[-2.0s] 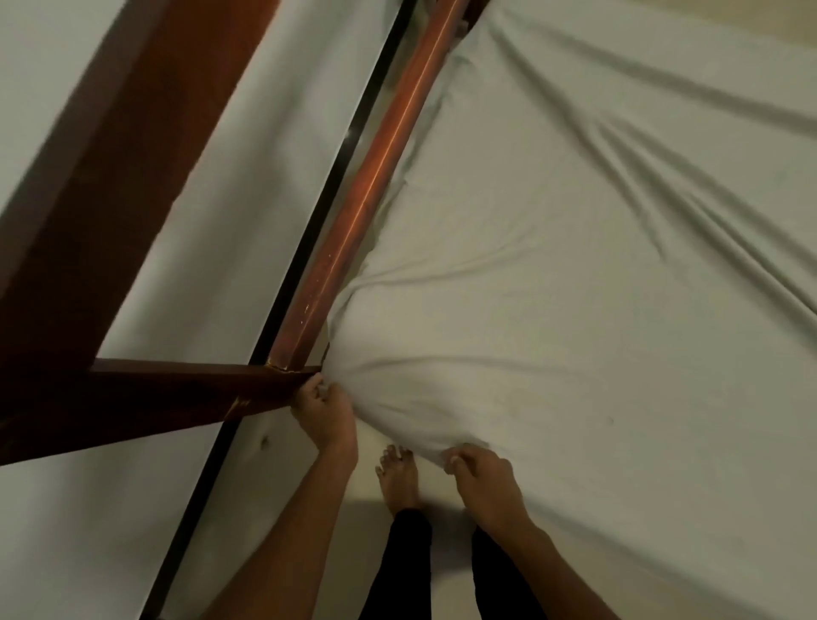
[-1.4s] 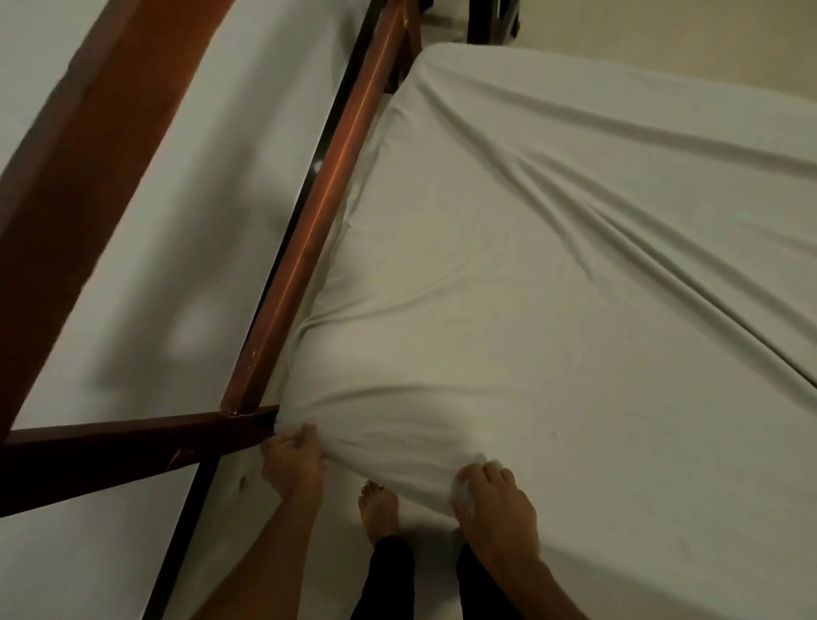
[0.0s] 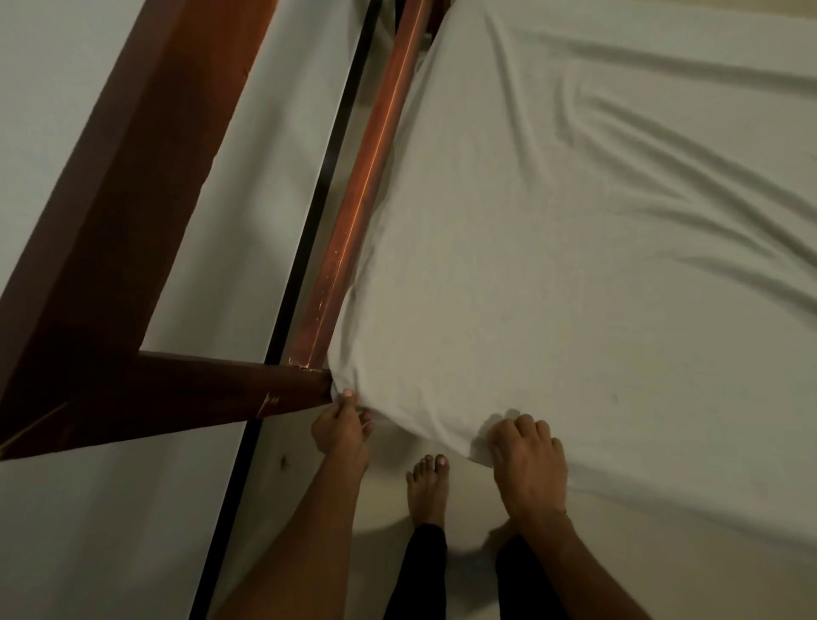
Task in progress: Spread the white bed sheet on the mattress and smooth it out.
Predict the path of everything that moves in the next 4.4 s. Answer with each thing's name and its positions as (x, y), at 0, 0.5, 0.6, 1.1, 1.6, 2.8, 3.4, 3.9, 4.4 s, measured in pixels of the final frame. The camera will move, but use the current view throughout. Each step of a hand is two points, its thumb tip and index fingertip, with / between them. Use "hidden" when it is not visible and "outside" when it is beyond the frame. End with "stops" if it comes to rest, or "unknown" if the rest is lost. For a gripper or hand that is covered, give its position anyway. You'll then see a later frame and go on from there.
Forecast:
white bed sheet: (613, 243) (608, 234) (604, 236) (576, 258) (554, 264) (549, 268) (544, 277) (548, 281) (580, 277)
left hand: (352, 391)/(359, 398) (334, 413)/(343, 419) (348, 423)/(356, 427) (332, 445)/(336, 443) (346, 397)/(362, 396) unknown
right hand: (501, 451)/(503, 445) (475, 465)/(473, 465) (483, 469)/(479, 470) (517, 456)/(504, 449) (519, 414)/(504, 406) (533, 426)/(523, 418) (532, 424)/(520, 415) (520, 419)/(506, 406) (515, 420)/(502, 416)

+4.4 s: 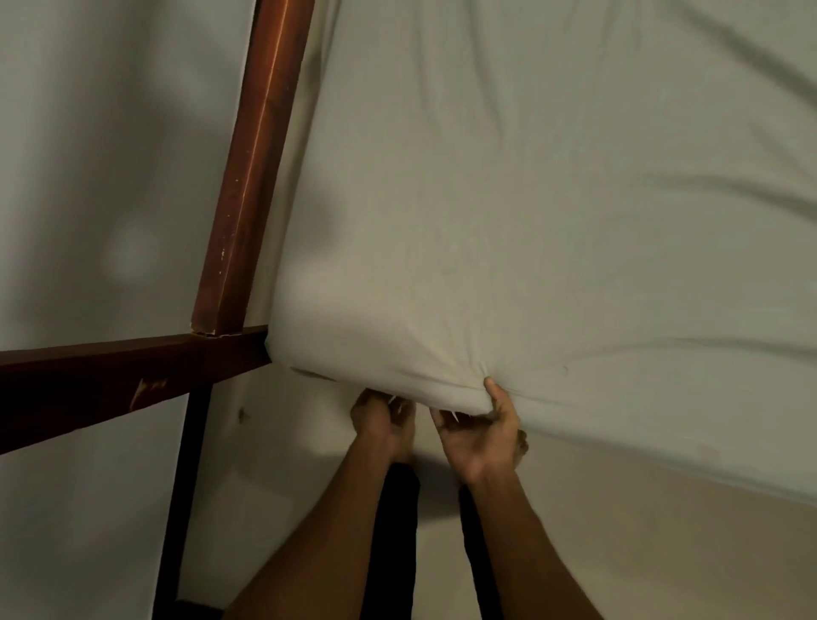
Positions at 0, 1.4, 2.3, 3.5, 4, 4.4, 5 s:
white bed sheet: (562, 205) (675, 235) outside outside outside outside (745, 197)
left hand: (400, 391)/(401, 384) (453, 392)/(458, 368) (649, 454)/(640, 470) (691, 491)/(695, 503) (603, 464)/(619, 474) (587, 452)/(592, 458) (405, 384)/(420, 402)
right hand: (476, 379)/(463, 371) (620, 430)/(603, 401) outside outside outside outside/(805, 542) (524, 431)/(513, 436)

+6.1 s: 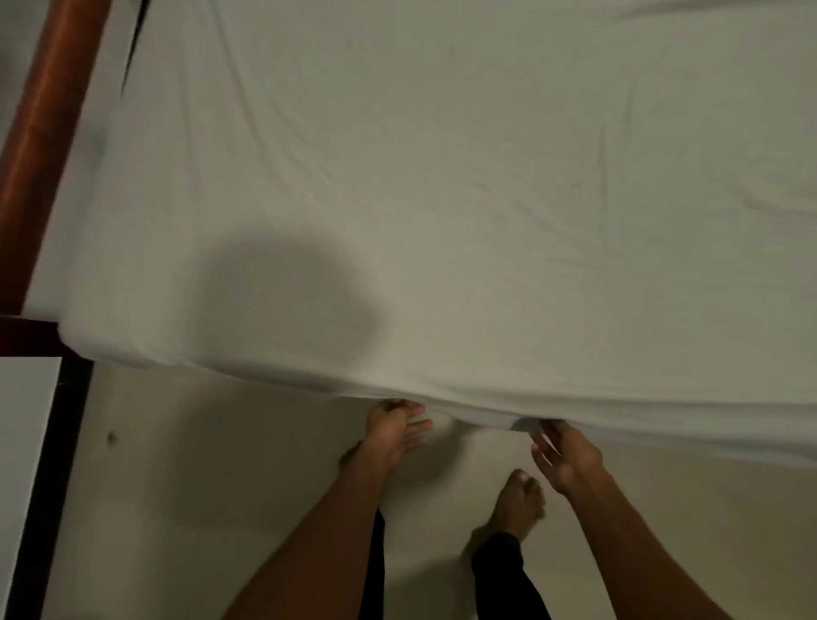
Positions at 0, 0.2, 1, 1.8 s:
white bed sheet: (485, 179) (499, 191) (638, 159) (722, 172)
left hand: (416, 414)/(416, 406) (423, 413)/(431, 413) (660, 425)/(663, 440) (774, 468)/(774, 476)
right hand: (542, 423)/(543, 426) (544, 434)/(543, 445) (746, 432)/(740, 443) outside

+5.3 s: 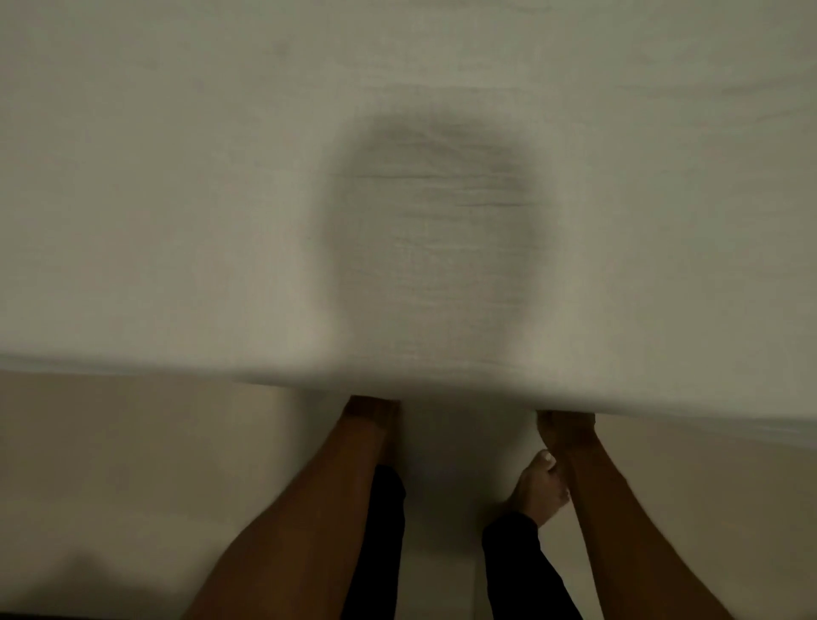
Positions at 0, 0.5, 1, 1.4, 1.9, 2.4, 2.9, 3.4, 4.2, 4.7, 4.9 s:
white bed sheet: hidden hidden (421, 154) (560, 93) (734, 30) (696, 120) (666, 167) (653, 178) (687, 123) (690, 90) outside

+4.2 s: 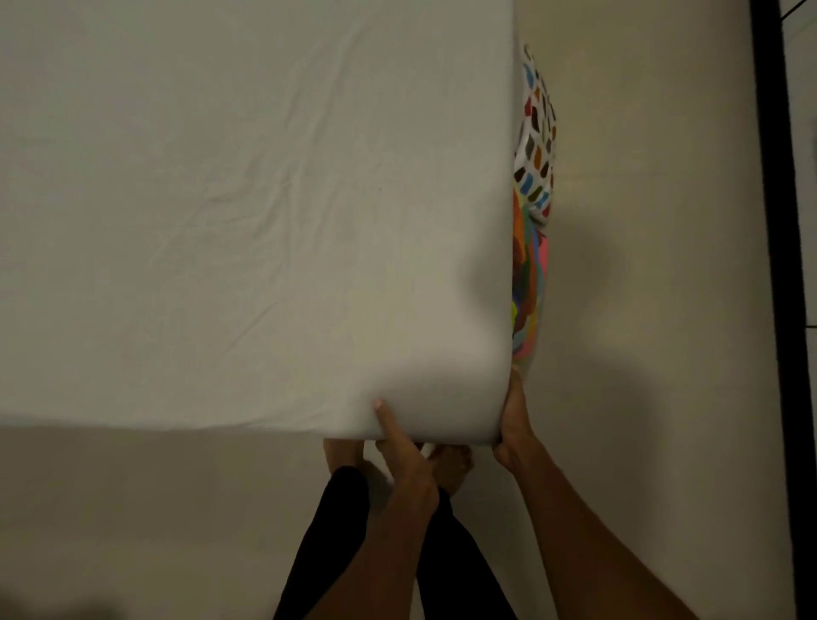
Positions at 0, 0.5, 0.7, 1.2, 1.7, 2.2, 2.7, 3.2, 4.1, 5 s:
white bed sheet: (243, 205) (222, 186) (169, 142) stops
left hand: (382, 406)/(391, 414) (402, 403)/(419, 438) (433, 430)/(414, 400) (425, 431)/(417, 387) (504, 452)/(465, 363) (565, 217)/(481, 148) outside outside (347, 127)/(306, 151) (371, 189)/(331, 204)
right hand: (510, 367)/(478, 368) (513, 393)/(503, 393) (441, 427)/(488, 373) (464, 431)/(476, 381) (604, 391)/(591, 314) outside/(745, 18) outside outside (355, 56)/(311, 59) (445, 72)/(393, 68)

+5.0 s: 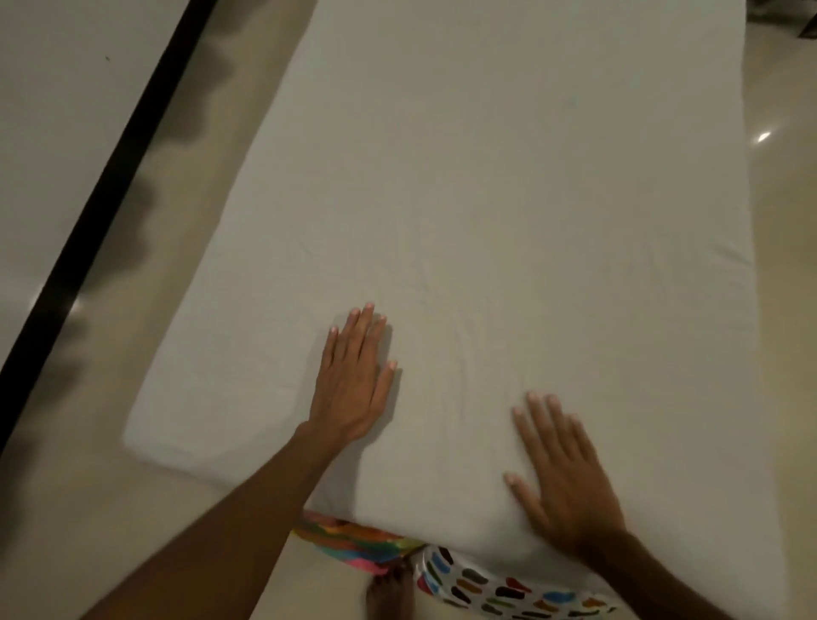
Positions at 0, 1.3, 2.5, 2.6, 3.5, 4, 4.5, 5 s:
white bed sheet: (498, 217) (498, 217) (498, 217) (498, 217) (498, 217) (498, 217) (498, 217) (574, 19)
left hand: (386, 364)/(377, 322) (373, 402)/(354, 365) (728, 586)/(659, 530) (742, 560)/(680, 513) outside/(804, 169) outside (782, 16)/(781, 23) (730, 62)/(727, 67)
right hand: (511, 472)/(523, 411) (432, 411)/(439, 365) outside outside outside outside outside (720, 3)/(726, 5)

